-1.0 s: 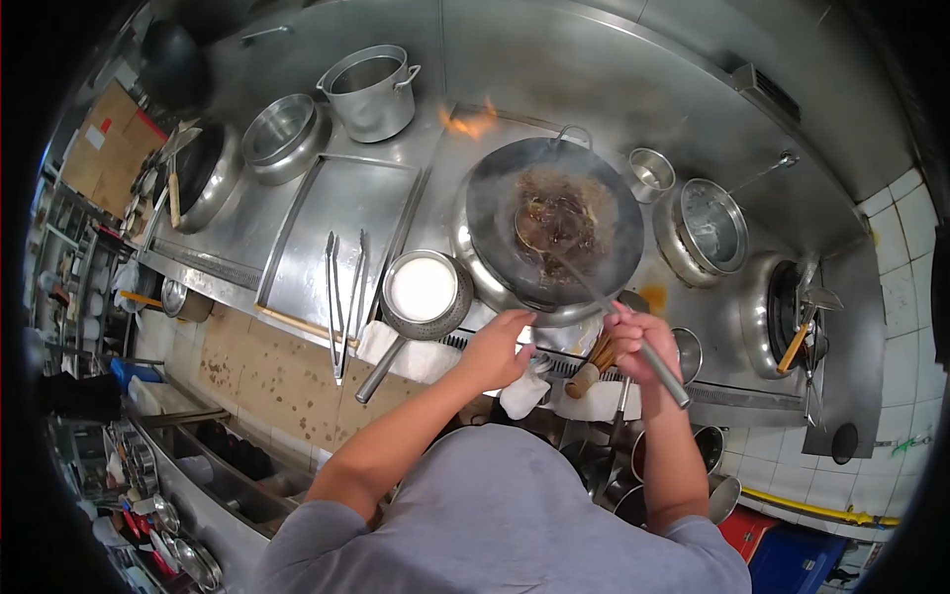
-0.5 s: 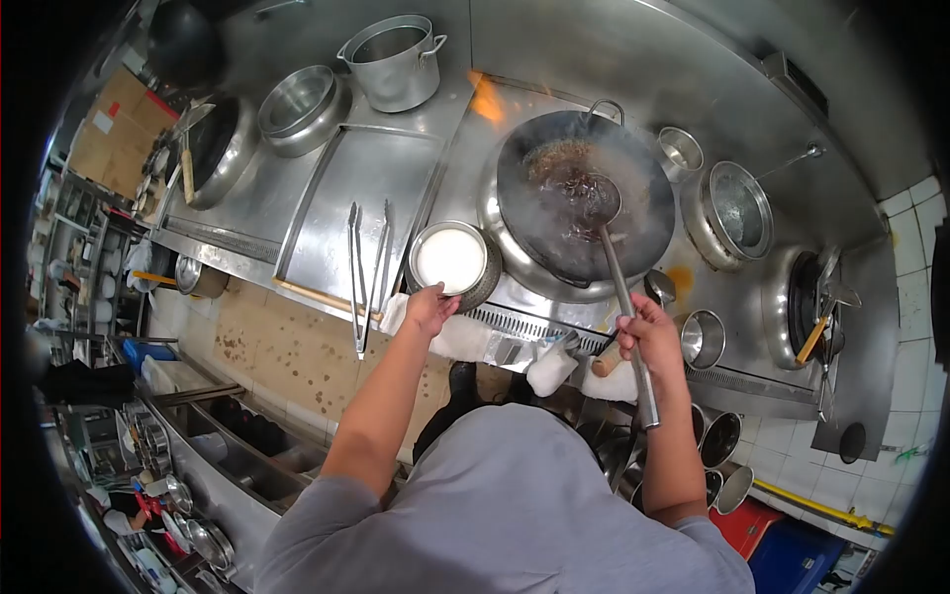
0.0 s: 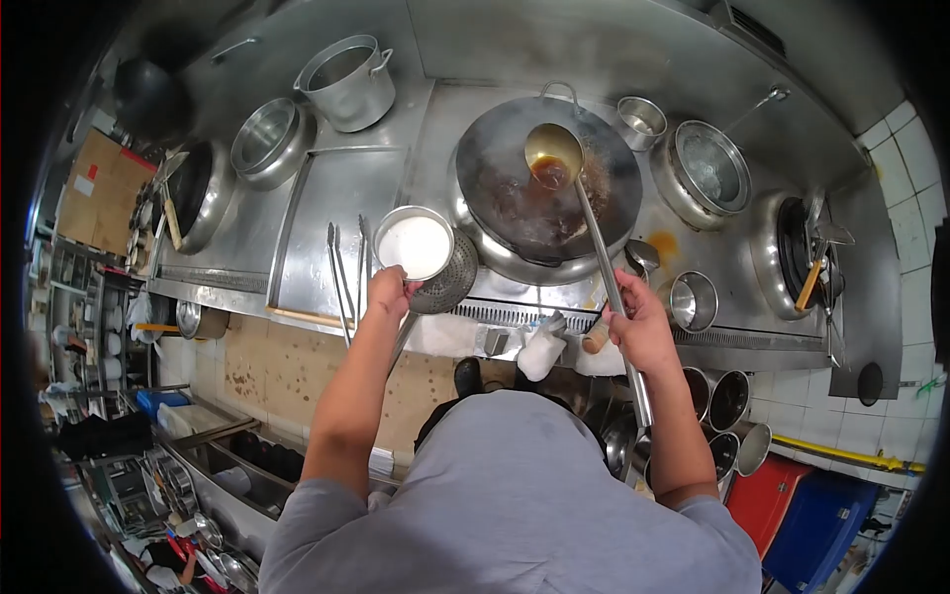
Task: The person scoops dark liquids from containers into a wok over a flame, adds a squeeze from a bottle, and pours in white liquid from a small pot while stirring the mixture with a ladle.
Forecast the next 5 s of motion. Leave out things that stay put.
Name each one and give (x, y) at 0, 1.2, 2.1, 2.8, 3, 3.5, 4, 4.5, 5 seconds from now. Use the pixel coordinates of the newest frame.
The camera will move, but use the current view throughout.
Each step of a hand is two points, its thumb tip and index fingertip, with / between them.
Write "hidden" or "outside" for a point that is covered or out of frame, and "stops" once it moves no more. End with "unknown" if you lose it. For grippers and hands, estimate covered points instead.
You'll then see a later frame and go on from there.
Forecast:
long-handled metal ladle: (597, 241) (566, 261) (581, 263) (580, 259) (599, 257) (606, 249) (597, 257) (596, 245) (599, 237)
small steel pot of white liquid: (413, 245) (431, 190) (432, 194) (433, 181) (424, 198) (422, 259) stops
left hand: (403, 272)/(406, 266) (419, 213)/(413, 207) (422, 217)/(419, 213) (421, 209)/(413, 201) (413, 228)/(411, 225) (417, 286)/(416, 280) (424, 290)/(428, 294) (499, 334)/(494, 324) (541, 339)/(539, 319)
right hand: (607, 316)/(612, 275) (599, 322)/(589, 290) (625, 321)/(608, 287) (624, 319)/(607, 287) (632, 319)/(618, 285) (619, 289)/(619, 260) (597, 292)/(606, 269) (589, 291)/(600, 268) (595, 293)/(607, 264)

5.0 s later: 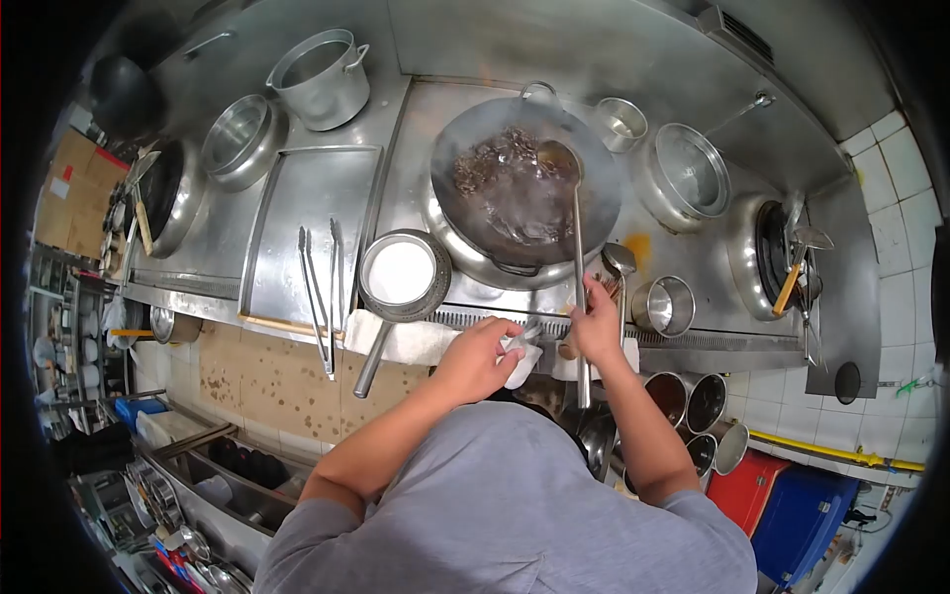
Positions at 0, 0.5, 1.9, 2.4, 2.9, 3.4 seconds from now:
left hand: (520, 354)/(517, 333) (519, 364)/(516, 345) (525, 319)/(522, 273) stops
right hand: (573, 302)/(585, 272) (580, 303)/(587, 276) (597, 283)/(590, 266) (606, 277)/(587, 259) (613, 270)/(593, 254) (609, 266)/(594, 251)

